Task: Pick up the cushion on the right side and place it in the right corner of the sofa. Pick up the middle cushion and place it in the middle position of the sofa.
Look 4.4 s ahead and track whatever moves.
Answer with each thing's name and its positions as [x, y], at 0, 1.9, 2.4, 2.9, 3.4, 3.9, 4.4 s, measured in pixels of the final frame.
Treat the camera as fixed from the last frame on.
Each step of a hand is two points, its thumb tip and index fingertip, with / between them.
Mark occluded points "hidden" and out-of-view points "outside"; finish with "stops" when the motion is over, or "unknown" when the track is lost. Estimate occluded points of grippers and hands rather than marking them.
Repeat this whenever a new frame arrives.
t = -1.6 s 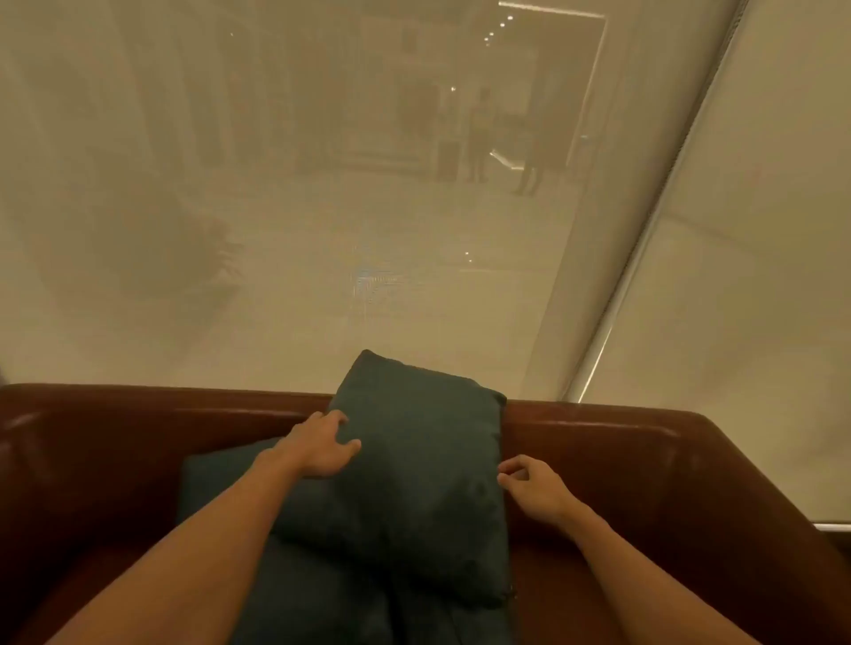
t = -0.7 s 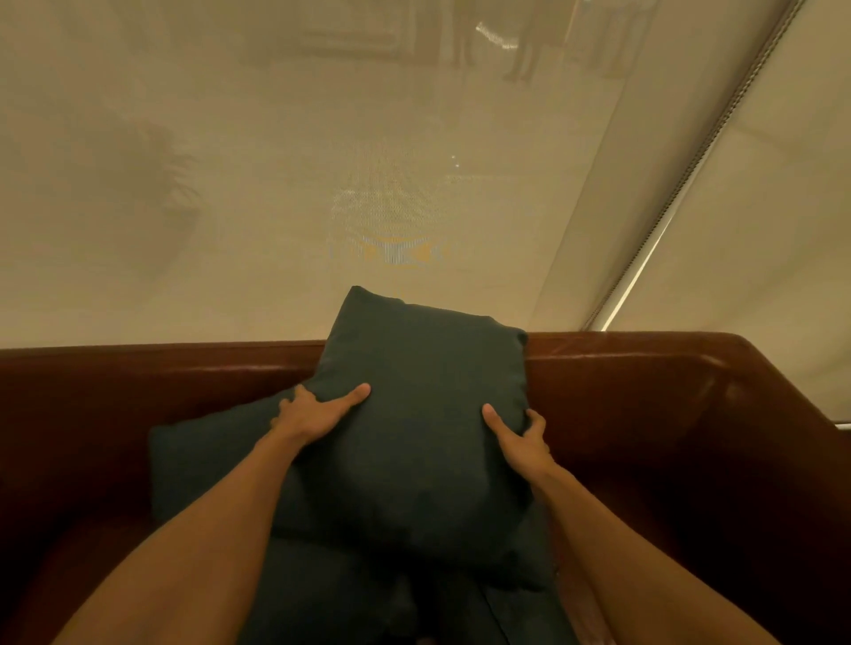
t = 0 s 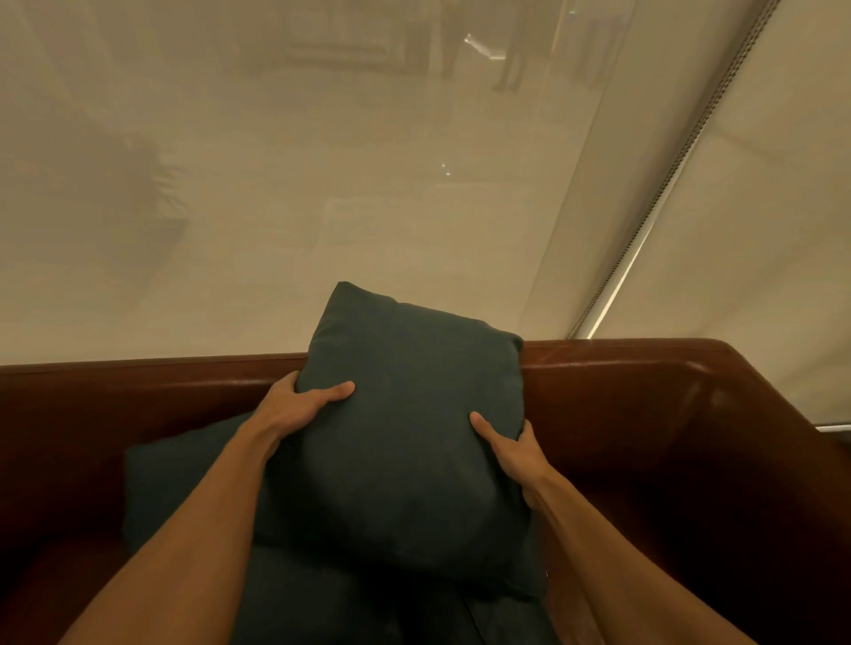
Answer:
teal square cushion: [410, 436] [841, 576] [824, 606] [819, 614] [806, 612] stops
left hand: [357, 383]/[315, 376] [794, 535]/[824, 497] [788, 569]/[824, 554] [791, 588]/[832, 537] [730, 557]/[721, 509] [532, 561]/[506, 527] [502, 579]/[404, 565]

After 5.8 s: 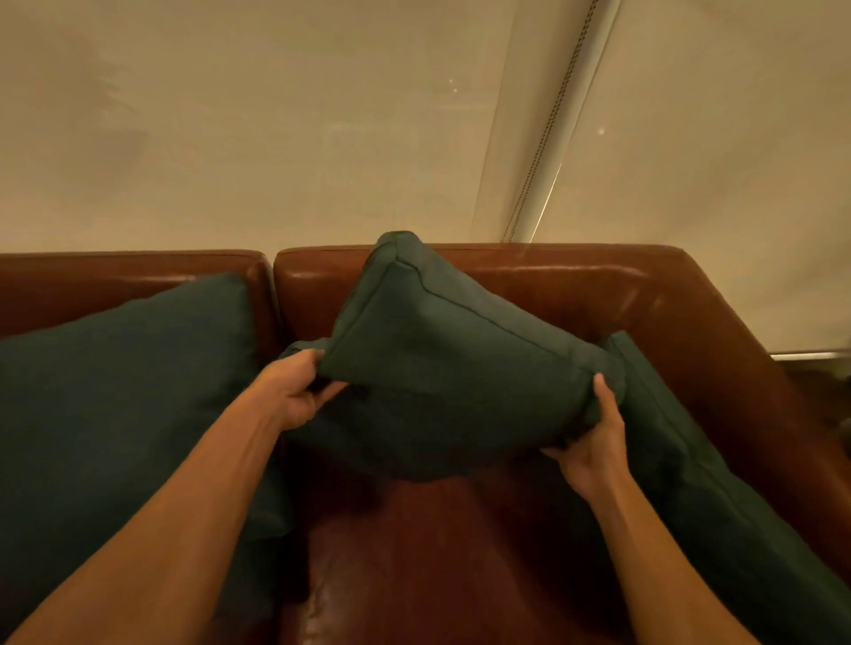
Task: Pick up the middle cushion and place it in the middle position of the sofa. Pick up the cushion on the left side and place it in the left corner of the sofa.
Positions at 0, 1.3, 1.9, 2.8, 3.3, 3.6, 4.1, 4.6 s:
teal square cushion: [445, 372] [437, 349] [446, 362] stops
teal square cushion: [113, 426] [113, 426] [113, 426] [113, 426] [113, 426] [113, 426] [128, 446] [87, 469]
left hand: [335, 360]/[343, 351] [342, 292]/[344, 315] [335, 379]/[326, 371] outside outside [29, 500]/outside [15, 467]/outside outside
right hand: [594, 368]/[571, 376] [521, 286]/[518, 289] [506, 354]/[509, 349] [171, 496]/[159, 491] [199, 482]/[182, 479] [208, 418]/[231, 412] [187, 409]/[259, 397] [132, 403]/[174, 386]

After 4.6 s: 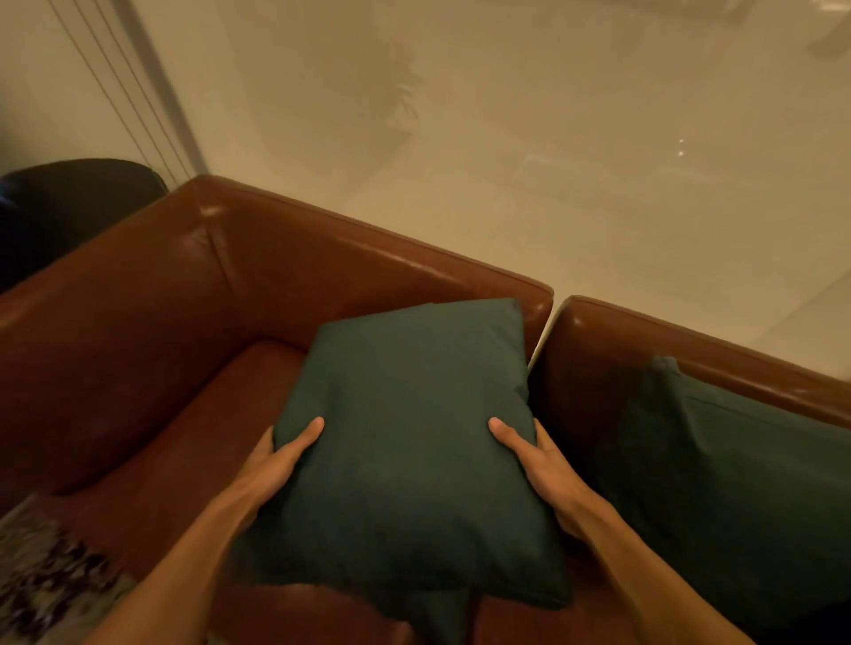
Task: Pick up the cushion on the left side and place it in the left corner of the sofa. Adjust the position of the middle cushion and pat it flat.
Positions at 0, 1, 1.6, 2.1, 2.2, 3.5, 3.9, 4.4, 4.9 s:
teal square cushion: [412, 452] [192, 392] [182, 410] [148, 422] [146, 422] [150, 359] stops
teal square cushion: [423, 612] [423, 612] [423, 612] [423, 612] [423, 612] [423, 612] [423, 612] [370, 471] [351, 465]
left hand: [324, 418]/[309, 421] [82, 369]/[108, 397] [135, 405]/[165, 411] [106, 361]/[117, 348] [109, 359]/[119, 345] [104, 302]/[112, 287] [248, 416]/[261, 402] unknown
right hand: [490, 422]/[496, 409] [199, 318]/[230, 298] [89, 386]/[150, 351] [104, 402]/[180, 394] [88, 394]/[179, 392] [165, 384]/[161, 375] [368, 478]/[357, 470] [440, 535]/[463, 541] [421, 522]/[442, 528]

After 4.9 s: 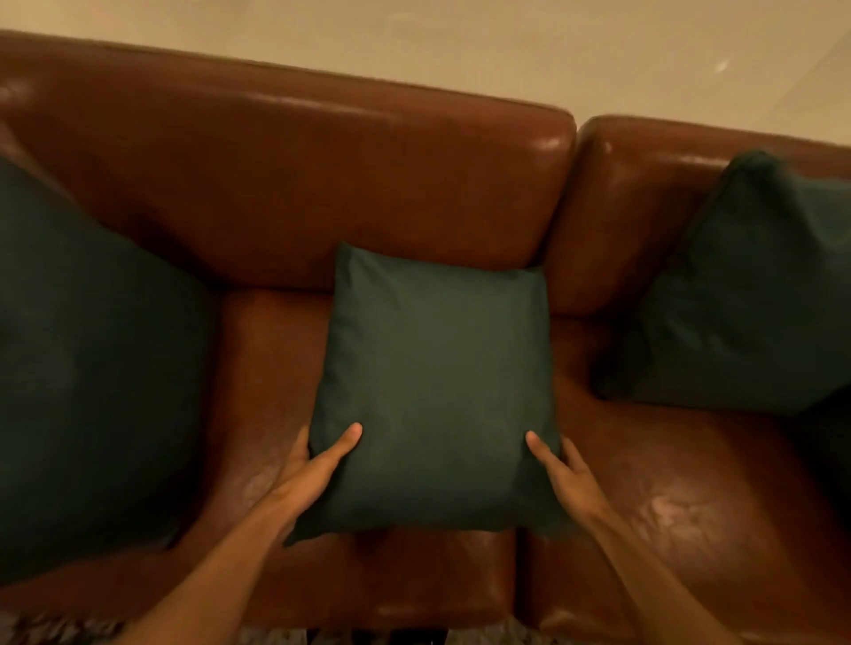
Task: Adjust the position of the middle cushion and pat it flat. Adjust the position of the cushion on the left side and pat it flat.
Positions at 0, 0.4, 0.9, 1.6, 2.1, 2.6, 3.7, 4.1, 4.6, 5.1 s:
teal square cushion: [86, 379] [86, 379] [86, 379] [86, 379] [86, 379] [86, 379] [86, 379] [86, 379] [15, 383] [54, 388]
teal square cushion: [436, 399] [428, 405] [450, 302] [450, 252] [447, 269] stops
left hand: [360, 421]/[337, 419] [313, 367]/[318, 384] [287, 222]/[295, 205] [348, 184]/[242, 107] [335, 198]/[210, 116] [326, 235]/[205, 169] outside outside outside outside
right hand: [527, 431]/[528, 427] [550, 404]/[547, 399] [627, 247]/[602, 248] [589, 178]/[592, 192] [605, 208]/[655, 205] [588, 245]/[639, 233] outside outside outside outside/[35, 440]

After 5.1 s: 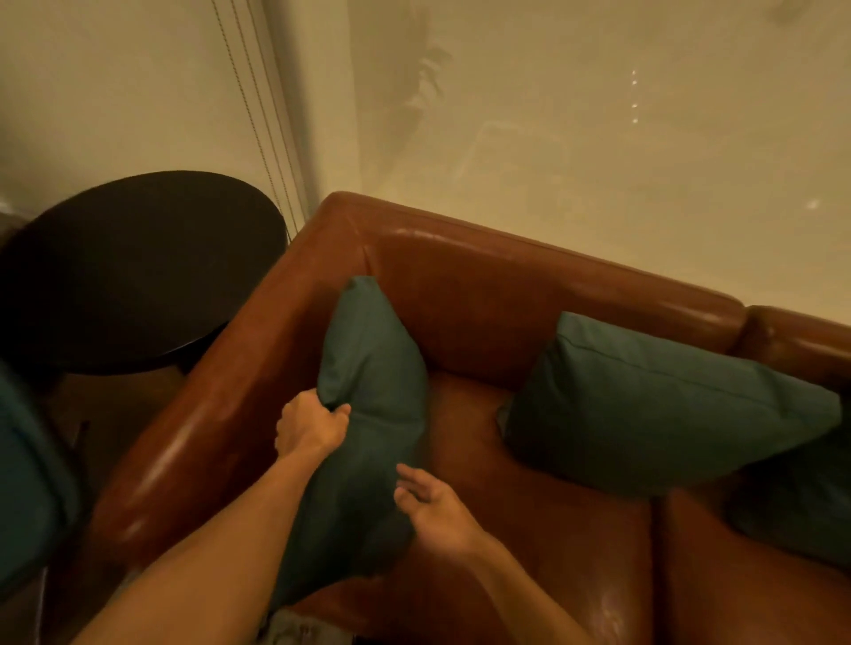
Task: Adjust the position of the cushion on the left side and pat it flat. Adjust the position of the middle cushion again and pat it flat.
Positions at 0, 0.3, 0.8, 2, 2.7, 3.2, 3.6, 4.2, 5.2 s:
teal square cushion: [362, 432] [354, 438] [346, 434] [364, 431] [354, 485] [343, 439] [337, 440] [339, 372] [339, 372]
left hand: [348, 405]/[326, 401] [327, 417]/[322, 426] [281, 464]/[276, 455] [285, 616]/[285, 591] [312, 451]/[303, 430] [289, 459]/[270, 437] [269, 506]/[247, 472] [239, 592]/[221, 492] [581, 455]/[587, 396]
right hand: [394, 498]/[397, 475] [439, 463]/[431, 451] [500, 345]/[486, 367] [370, 385]/[380, 361] [381, 394]/[386, 372] [408, 350]/[432, 363] [316, 416]/[358, 370] [325, 481]/[358, 421] [723, 474]/[717, 465]

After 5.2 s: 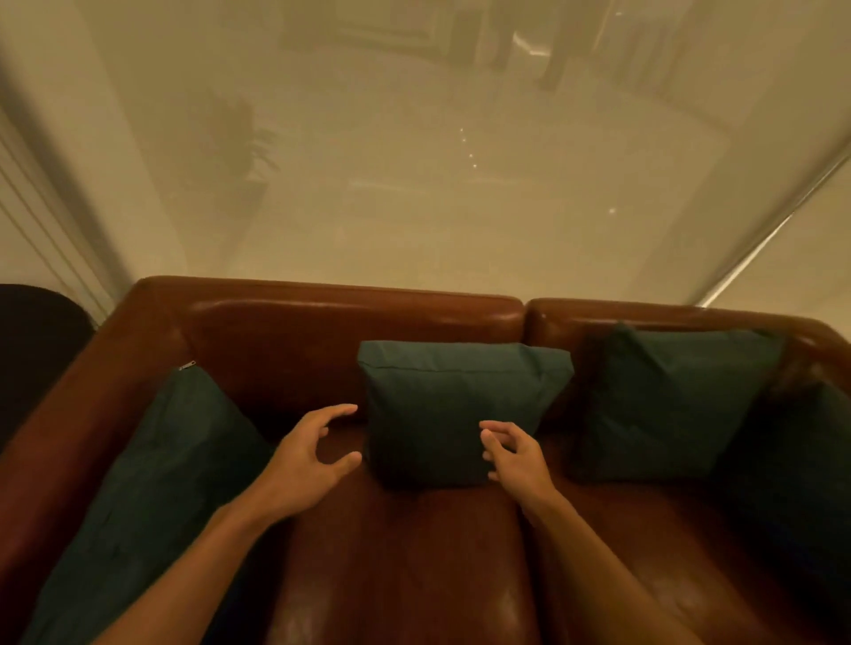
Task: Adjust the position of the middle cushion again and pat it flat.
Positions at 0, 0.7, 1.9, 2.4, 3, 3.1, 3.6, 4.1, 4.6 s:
teal square cushion: [455, 410] [455, 410] [420, 395] [451, 389] [440, 387] [435, 387] [412, 390] [416, 390] [429, 385]
left hand: [359, 456]/[358, 406] [522, 399]/[509, 348] [434, 351]/[427, 338] [416, 324]/[406, 307] [362, 347]/[346, 326] [355, 350]/[342, 332] [338, 361]/[322, 349] [331, 350]/[319, 321] [405, 331]/[407, 302]
right hand: [483, 434]/[477, 429] [558, 367]/[573, 368] [458, 327]/[460, 314] [577, 356]/[604, 386] [540, 352]/[551, 348] [532, 351]/[542, 346] [503, 357]/[505, 354] [509, 365]/[519, 373] [550, 380]/[545, 378]

